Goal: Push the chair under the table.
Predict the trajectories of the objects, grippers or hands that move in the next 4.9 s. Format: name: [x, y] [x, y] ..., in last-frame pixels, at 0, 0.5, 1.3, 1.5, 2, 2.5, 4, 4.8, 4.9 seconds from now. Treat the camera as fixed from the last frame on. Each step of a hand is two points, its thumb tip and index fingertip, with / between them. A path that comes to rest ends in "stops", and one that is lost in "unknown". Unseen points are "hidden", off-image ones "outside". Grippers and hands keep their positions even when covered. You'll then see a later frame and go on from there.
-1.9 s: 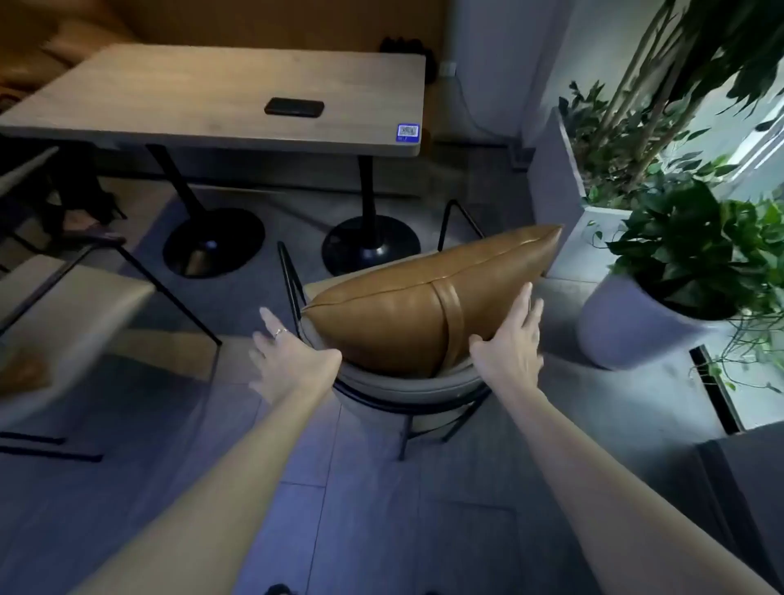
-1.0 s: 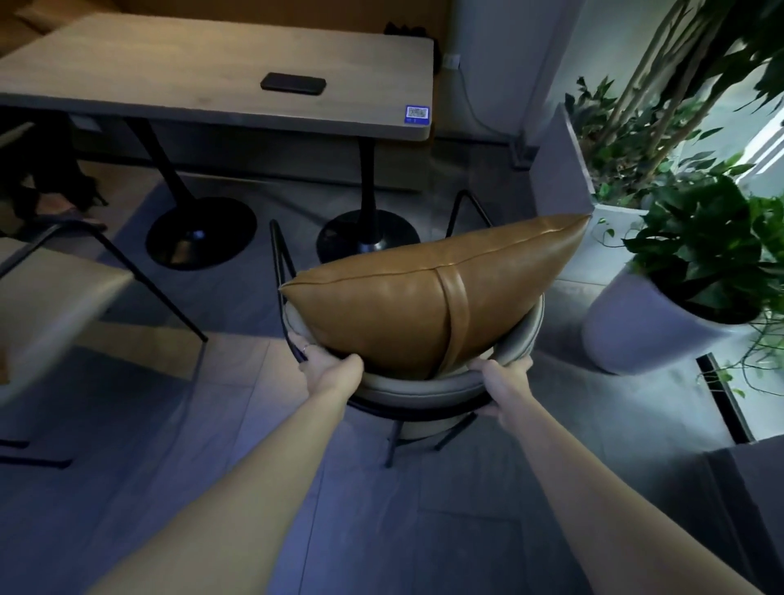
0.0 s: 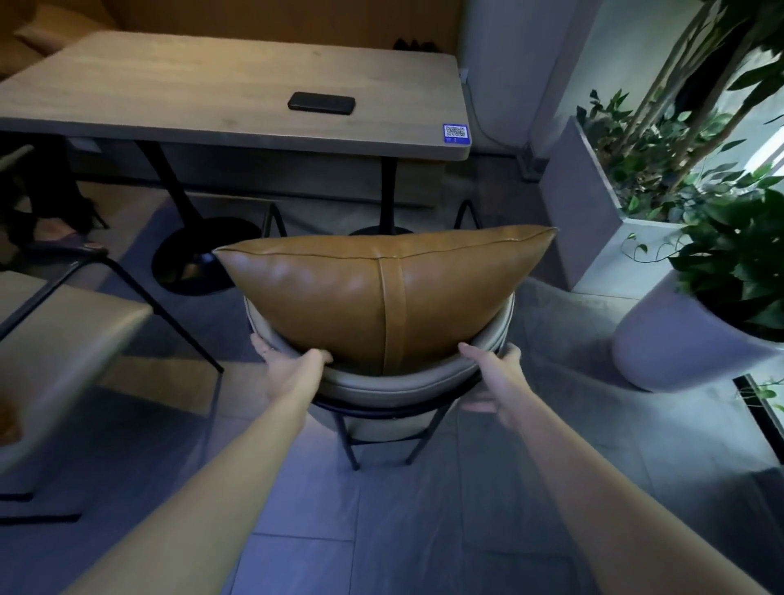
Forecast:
gray armchair with brown leather cushion: [382, 343] [371, 324] [363, 279] [364, 272] [366, 272] [349, 259] [331, 274] [368, 276] [359, 272]
left hand: [320, 357]/[249, 334] [302, 330]/[240, 303] [298, 266]/[246, 243] [303, 256]/[250, 233] [301, 231]/[245, 176] [467, 220]/[449, 148] [447, 219]/[439, 167] [395, 175]/[390, 126] [368, 150]/[363, 100]
right hand: [458, 344]/[497, 342] [443, 325]/[467, 323] [420, 271]/[443, 277] [420, 263]/[444, 269] [419, 260]/[451, 264] [427, 255]/[469, 262] [425, 263]/[463, 252] [429, 213]/[443, 222] [420, 194]/[441, 208]

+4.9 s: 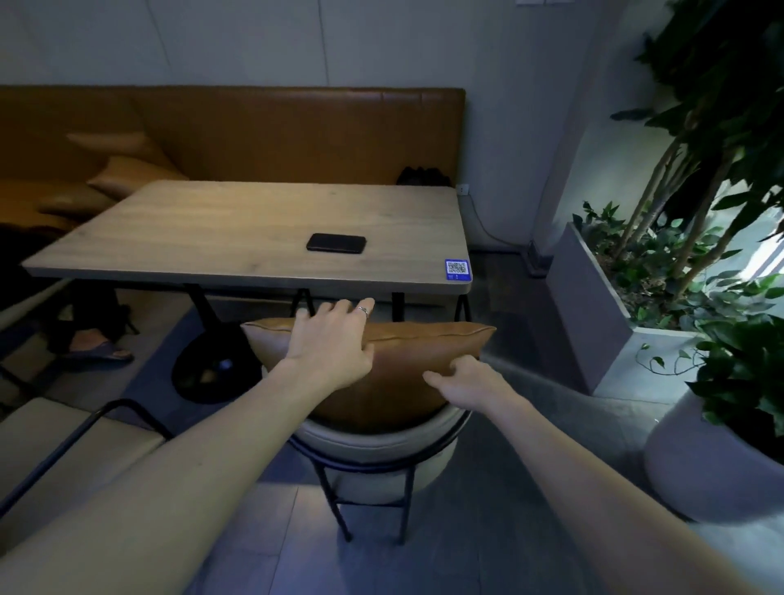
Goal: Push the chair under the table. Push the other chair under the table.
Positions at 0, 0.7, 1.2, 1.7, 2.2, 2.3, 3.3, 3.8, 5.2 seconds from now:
gray armchair with brown leather cushion: [61, 466] [61, 466] [61, 466] [61, 466] [61, 466] [61, 466] [61, 466] [98, 532] [151, 482]

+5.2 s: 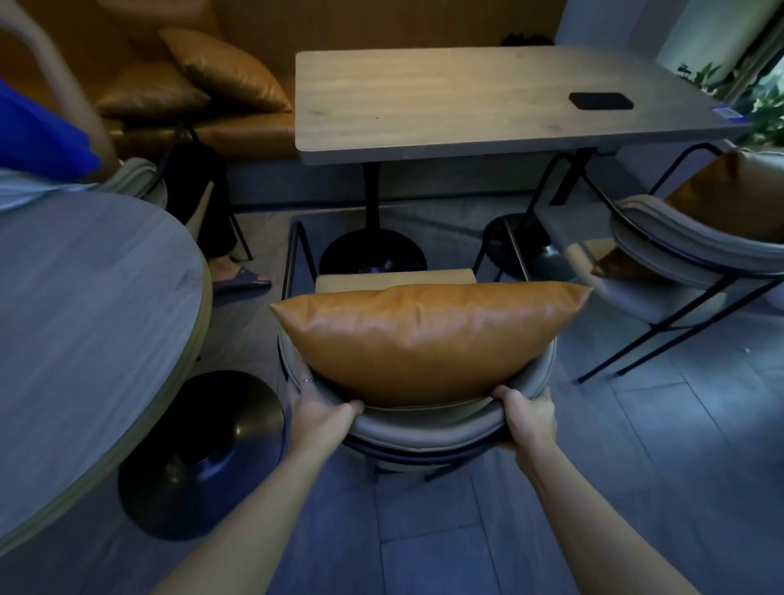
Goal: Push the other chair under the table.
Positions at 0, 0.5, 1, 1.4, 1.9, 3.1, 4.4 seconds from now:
gray armchair with brown leather cushion: [416, 374] [416, 340] [416, 318] [414, 299] [421, 295] [429, 298] [439, 295]
left hand: [360, 401]/[307, 359] [358, 349]/[305, 307] [362, 321]/[314, 286] [363, 290]/[316, 272] [376, 279]/[321, 255] [362, 287]/[297, 282] [364, 286]/[315, 289]
right hand: [491, 393]/[530, 389] [482, 342]/[514, 341] [480, 312]/[508, 316] [472, 291]/[498, 299] [467, 288]/[517, 287] [365, 264]/[368, 188] [340, 255]/[331, 209]

